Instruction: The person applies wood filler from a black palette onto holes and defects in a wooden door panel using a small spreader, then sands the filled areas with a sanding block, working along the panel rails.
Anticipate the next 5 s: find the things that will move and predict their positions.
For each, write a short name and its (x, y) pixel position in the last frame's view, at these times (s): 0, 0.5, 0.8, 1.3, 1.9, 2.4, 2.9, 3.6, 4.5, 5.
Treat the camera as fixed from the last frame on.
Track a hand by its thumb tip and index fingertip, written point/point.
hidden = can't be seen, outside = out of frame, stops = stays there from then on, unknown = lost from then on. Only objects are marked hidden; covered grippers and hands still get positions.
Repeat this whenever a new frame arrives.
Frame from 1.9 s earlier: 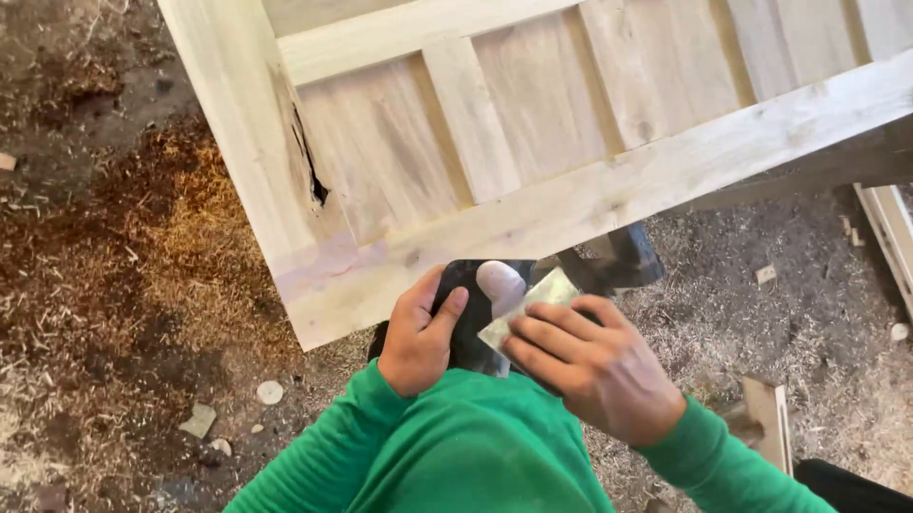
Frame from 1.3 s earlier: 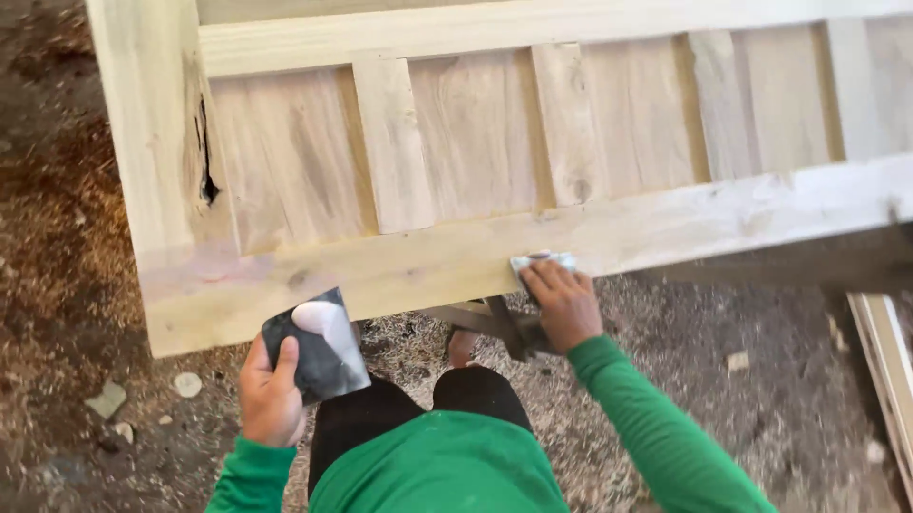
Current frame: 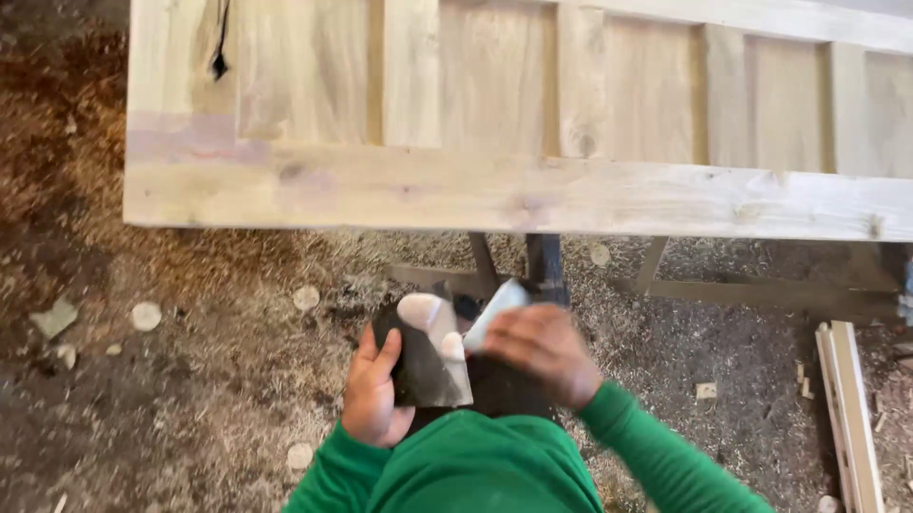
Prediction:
black palette with wood filler: (424, 351) (467, 276) (449, 305) (441, 337) (450, 344) (524, 291) (559, 248) (477, 221) (441, 253) (443, 252)
small metal spreader: (498, 316) (572, 287) (552, 192) (621, 194) (551, 188) (602, 290) (656, 202) (616, 175) (595, 174) (595, 156)
left hand: (393, 329)/(404, 310) (437, 269)/(438, 251) (420, 307)/(414, 289) (415, 348)/(409, 333) (426, 354)/(420, 338) (496, 292)/(492, 274) (541, 246)/(534, 228) (450, 219)/(450, 205) (414, 247)/(410, 233) (415, 246)/(415, 235)
right hand: (519, 356)/(490, 338) (592, 314)/(561, 305) (578, 214)/(547, 220) (655, 205)/(610, 221) (574, 206)/(552, 222) (629, 312)/(618, 298) (675, 233)/(647, 221) (639, 187)/(603, 179) (613, 174)/(586, 169) (621, 167)/(592, 156)

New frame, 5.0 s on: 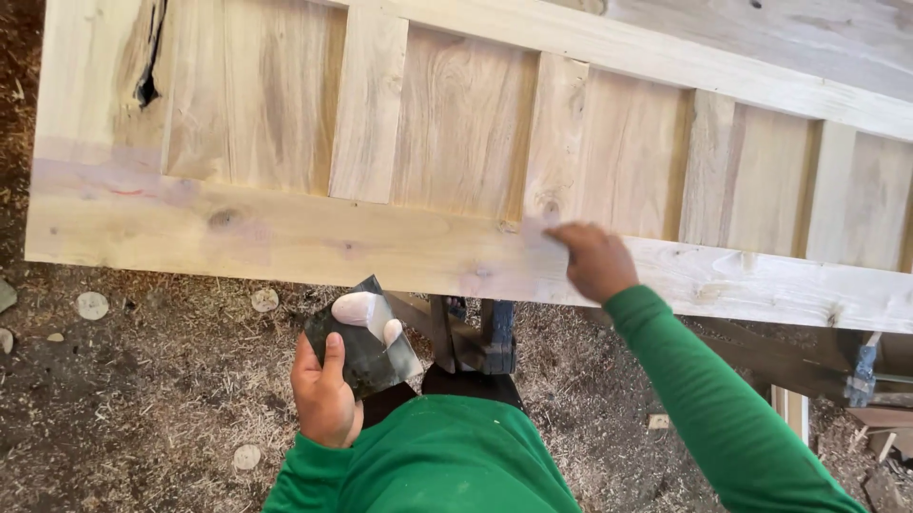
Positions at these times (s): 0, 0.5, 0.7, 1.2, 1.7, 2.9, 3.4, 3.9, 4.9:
black palette with wood filler: (362, 338) (379, 331) (406, 326) (417, 342) (395, 326) (377, 370) (360, 358) (349, 352) (359, 346)
small metal spreader: (545, 235) (506, 315) (441, 379) (490, 320) (543, 259) (516, 240) (527, 248) (538, 230) (567, 270)
left hand: (331, 333)/(336, 315) (348, 329)/(351, 310) (375, 320)/(382, 296) (389, 328)/(395, 300) (367, 324)/(372, 307) (347, 372)/(347, 350) (329, 358)/(334, 340) (317, 347)/(324, 328) (327, 340)/(332, 321)
right hand: (570, 251)/(542, 234) (521, 331)/(485, 315) (467, 417)/(442, 406) (518, 359)/(471, 345) (565, 294)/(527, 289) (537, 255)/(510, 229) (534, 276)/(509, 248) (547, 249)/(531, 219) (586, 282)/(563, 254)

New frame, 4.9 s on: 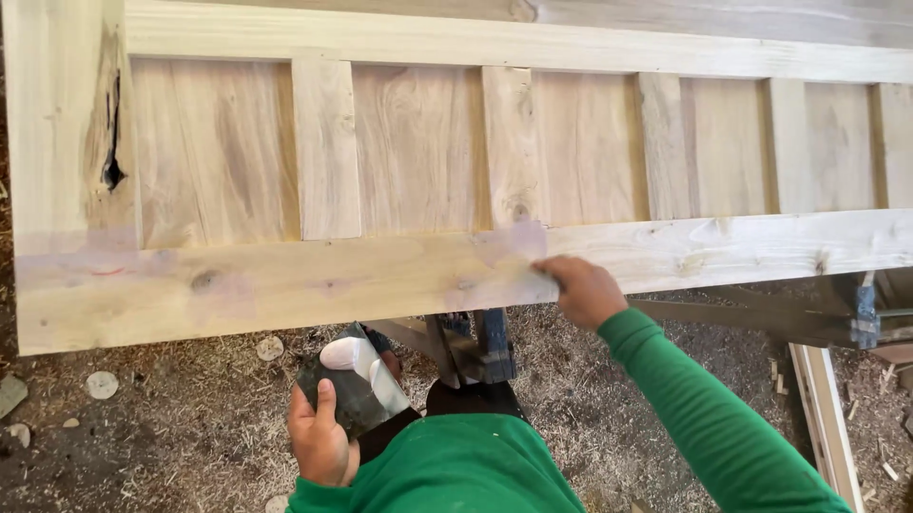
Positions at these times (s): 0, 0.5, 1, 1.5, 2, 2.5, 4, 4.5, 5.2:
black palette with wood filler: (354, 382) (364, 382) (441, 328) (428, 366) (430, 383) (474, 350) (475, 398) (432, 402) (498, 436)
small metal spreader: (545, 271) (491, 252) (500, 349) (535, 332) (567, 316) (598, 301) (578, 399) (478, 418) (544, 268)
left hand: (321, 382)/(324, 362) (334, 379)/(336, 362) (417, 322)/(420, 295) (395, 367)/(395, 343) (400, 388)/(398, 363) (443, 353)/(439, 331) (448, 390)/(450, 368) (414, 386)/(420, 369) (479, 454)/(465, 437)
right hand: (566, 279)/(539, 256) (509, 269)/(489, 243) (521, 393)/(508, 383) (572, 205)/(557, 208) (562, 213)/(568, 217) (621, 319)/(606, 302) (581, 403)/(572, 385) (488, 448)/(461, 431) (562, 287)/(533, 297)

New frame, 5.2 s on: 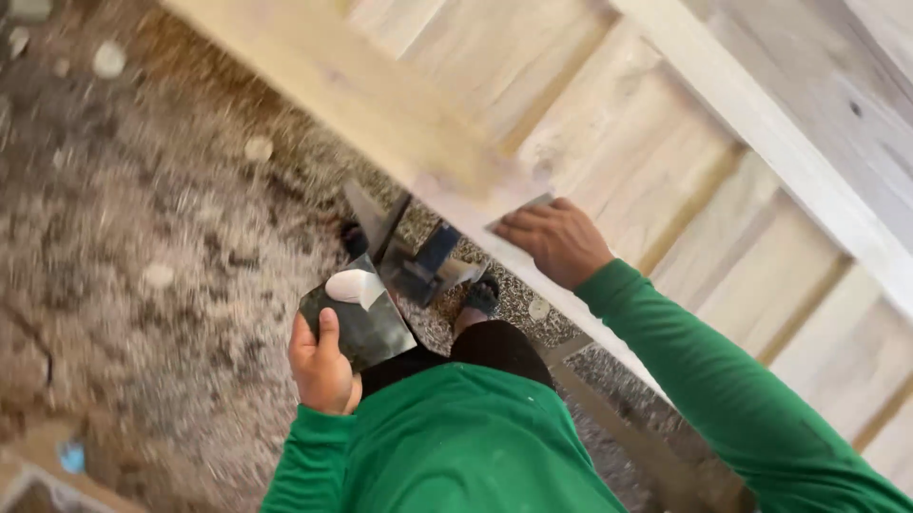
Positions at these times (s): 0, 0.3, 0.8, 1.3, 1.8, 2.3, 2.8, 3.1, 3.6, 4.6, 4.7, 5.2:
black palette with wood filler: (357, 316) (343, 360) (344, 353) (361, 355) (370, 351) (365, 349) (421, 343) (443, 345) (387, 348) (410, 344) (410, 345) (520, 334)
small metal spreader: (522, 215) (546, 256) (506, 216) (565, 316) (579, 312) (543, 252) (558, 344) (497, 367) (543, 233) (561, 239) (563, 274) (600, 366)
left hand: (327, 312)/(329, 292) (311, 364)/(308, 341) (313, 357)/(315, 341) (332, 355)/(337, 338) (340, 347)/(344, 330) (336, 346)/(340, 328) (385, 330)/(384, 311) (403, 332)/(409, 303) (349, 339)/(355, 307) (375, 336)/(385, 309) (379, 337)/(387, 310) (498, 316)/(504, 296)
right hand: (522, 245)/(492, 233) (548, 286)/(521, 267) (521, 220)/(501, 208) (591, 302)/(545, 309) (585, 319)/(558, 304) (553, 260)/(529, 247) (556, 347)/(533, 335) (506, 390)/(496, 392) (547, 238)/(540, 220) (577, 249)/(552, 233) (585, 281)/(553, 267) (605, 415)/(578, 384)

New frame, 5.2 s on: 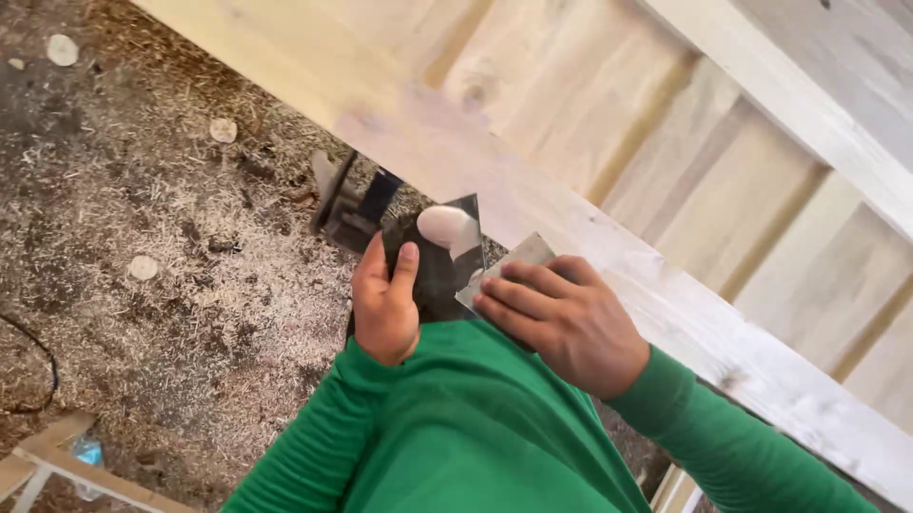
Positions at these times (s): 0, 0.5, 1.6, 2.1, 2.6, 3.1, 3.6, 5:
black palette with wood filler: (437, 261) (463, 220) (402, 206) (406, 217) (406, 232) (410, 237) (412, 237) (394, 226)
small metal spreader: (505, 278) (624, 243) (616, 228) (612, 228) (631, 242) (667, 255) (595, 291) (606, 329)
left hand: (408, 242)/(417, 223) (437, 199)/(448, 185) (380, 181)/(392, 168) (381, 194)/(393, 178) (381, 208)/(391, 193) (382, 213)/(393, 197) (388, 217)/(396, 198) (371, 202)/(383, 188)
right hand: (513, 328)/(482, 298) (633, 259)/(617, 230) (617, 257)/(610, 217) (624, 242)/(609, 216) (637, 265)/(627, 230) (656, 263)/(658, 243) (602, 310)/(586, 275) (602, 352)/(595, 312)

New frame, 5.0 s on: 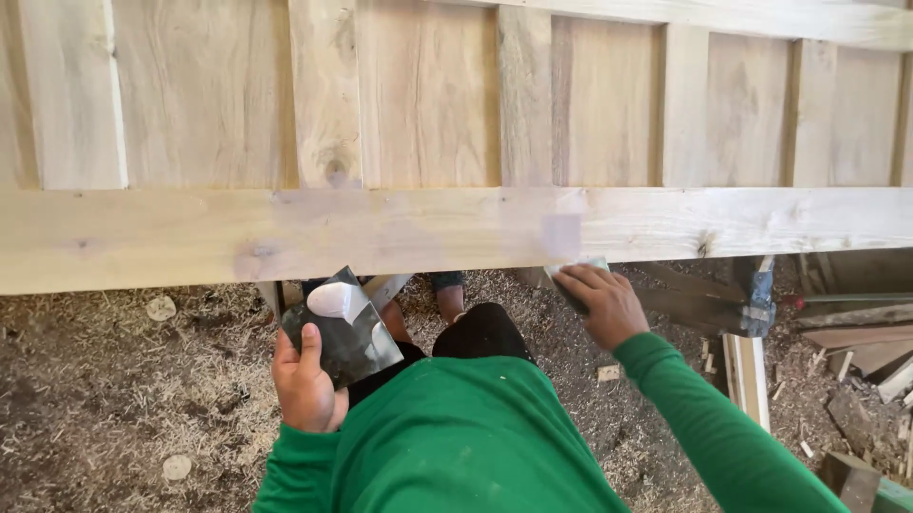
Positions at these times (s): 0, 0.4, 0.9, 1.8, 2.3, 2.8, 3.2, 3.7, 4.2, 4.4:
black palette with wood filler: (342, 328) (322, 342) (413, 319) (581, 259) (516, 299) (484, 301) stops
small metal spreader: (576, 279) (575, 229) (485, 344) (649, 304) (611, 206) (648, 202) (605, 219) (613, 201) stops
left hand: (308, 324)/(312, 302) (291, 336)/(295, 313) (381, 312)/(389, 294) (555, 260)/(549, 246) (490, 301)/(486, 287) (459, 300)/(456, 287) stops
right hand: (586, 301)/(559, 272) (585, 236)/(571, 215) (508, 367)/(492, 348) (679, 308)/(645, 303) (629, 215)/(606, 198) (649, 215)/(632, 198) (624, 235)/(596, 215) (613, 224)/(593, 193) (608, 232)/(594, 192) (608, 232)/(594, 195)

